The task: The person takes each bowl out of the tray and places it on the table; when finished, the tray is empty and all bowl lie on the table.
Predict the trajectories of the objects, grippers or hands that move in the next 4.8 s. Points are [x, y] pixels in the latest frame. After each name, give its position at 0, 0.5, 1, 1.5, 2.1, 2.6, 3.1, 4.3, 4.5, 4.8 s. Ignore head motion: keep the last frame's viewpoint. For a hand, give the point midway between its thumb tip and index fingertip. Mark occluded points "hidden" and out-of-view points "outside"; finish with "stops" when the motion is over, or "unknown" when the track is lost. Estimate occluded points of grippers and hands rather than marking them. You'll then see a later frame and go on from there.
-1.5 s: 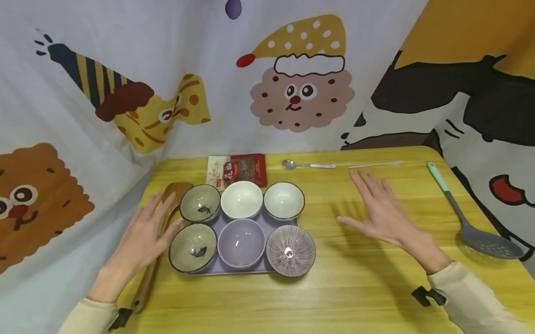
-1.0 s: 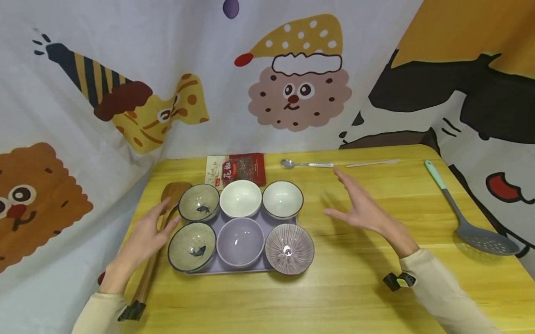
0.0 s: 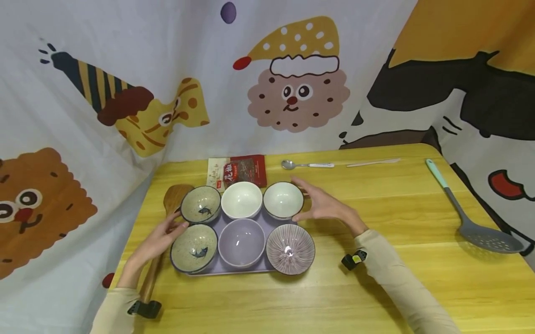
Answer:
white bowl with dark rim: [283, 200] [283, 201] [298, 193] [327, 175] [381, 156] [412, 155] [419, 160] [418, 165] stops
right hand: [293, 199] [289, 200] [303, 195] [335, 177] [386, 158] [416, 155] [426, 161] [417, 151] [403, 152] [382, 159]

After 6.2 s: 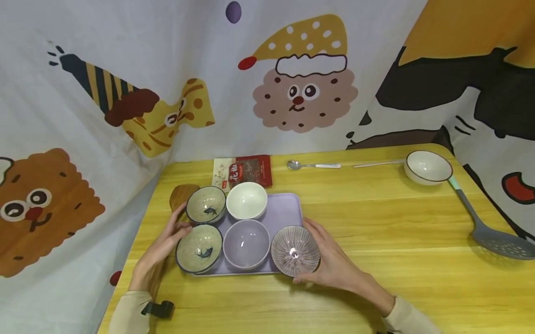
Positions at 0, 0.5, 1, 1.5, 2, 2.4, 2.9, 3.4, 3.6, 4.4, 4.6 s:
purple striped bowl: [295, 251] [296, 251] [314, 236] [341, 223] [373, 215] [403, 212] [434, 205] [451, 203] [456, 202] stops
right hand: [299, 250] [298, 252] [316, 239] [345, 224] [379, 217] [410, 214] [442, 210] [459, 207] [463, 207] [458, 180] [439, 172]

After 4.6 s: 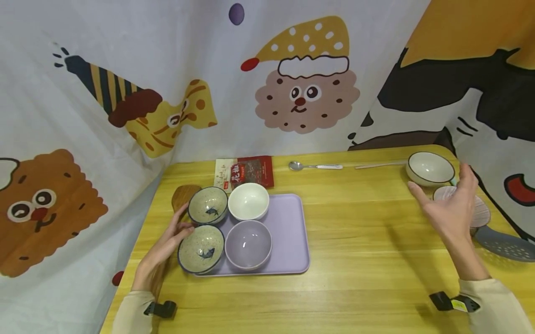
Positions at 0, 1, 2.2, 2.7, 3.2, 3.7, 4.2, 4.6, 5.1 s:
plain white bowl: [248, 202] [248, 202] [248, 202] [248, 202] [250, 201] [257, 192] [278, 178] [301, 167] [332, 163]
right hand: [441, 173] [343, 160] [267, 196] [255, 200] [256, 200] [263, 193] [284, 180] [306, 170] [337, 167]

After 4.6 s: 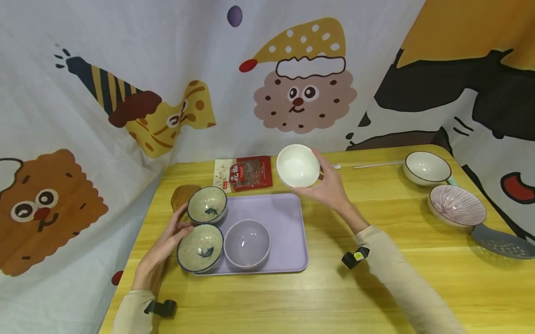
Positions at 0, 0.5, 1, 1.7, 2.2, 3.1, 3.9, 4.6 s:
plain white bowl: [298, 166] [329, 162] [358, 165] [382, 171] stops
right hand: [304, 170] [335, 167] [362, 168] [389, 172] [390, 169] [374, 170] [300, 188] [259, 218]

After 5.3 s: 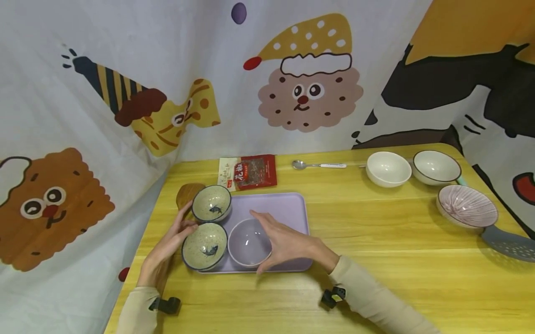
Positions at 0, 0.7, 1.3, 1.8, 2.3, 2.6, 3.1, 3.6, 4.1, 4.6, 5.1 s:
plain lavender bowl: [250, 243] [258, 241] [291, 222] [328, 214] [367, 211] [388, 210] [408, 210] [412, 209] stops
right hand: [254, 243] [263, 242] [294, 224] [333, 217] [373, 216] [394, 214] [415, 214] [421, 212] [422, 211] [426, 213] [418, 194]

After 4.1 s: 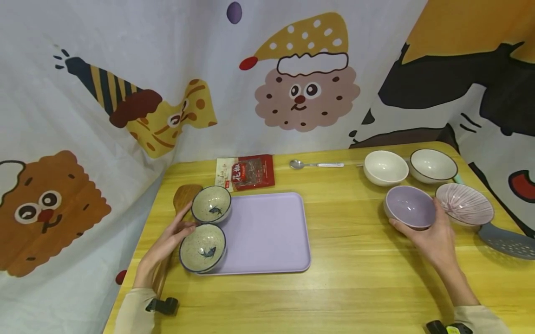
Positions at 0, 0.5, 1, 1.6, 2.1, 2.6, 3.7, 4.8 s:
beige bowl with blue fish: [211, 205] [211, 205] [211, 205] [211, 205] [211, 205] [211, 205] [212, 204] [251, 182]
right hand: [419, 209] [423, 212] [415, 194] [333, 173] [272, 172] [230, 190] [218, 202] [258, 183]

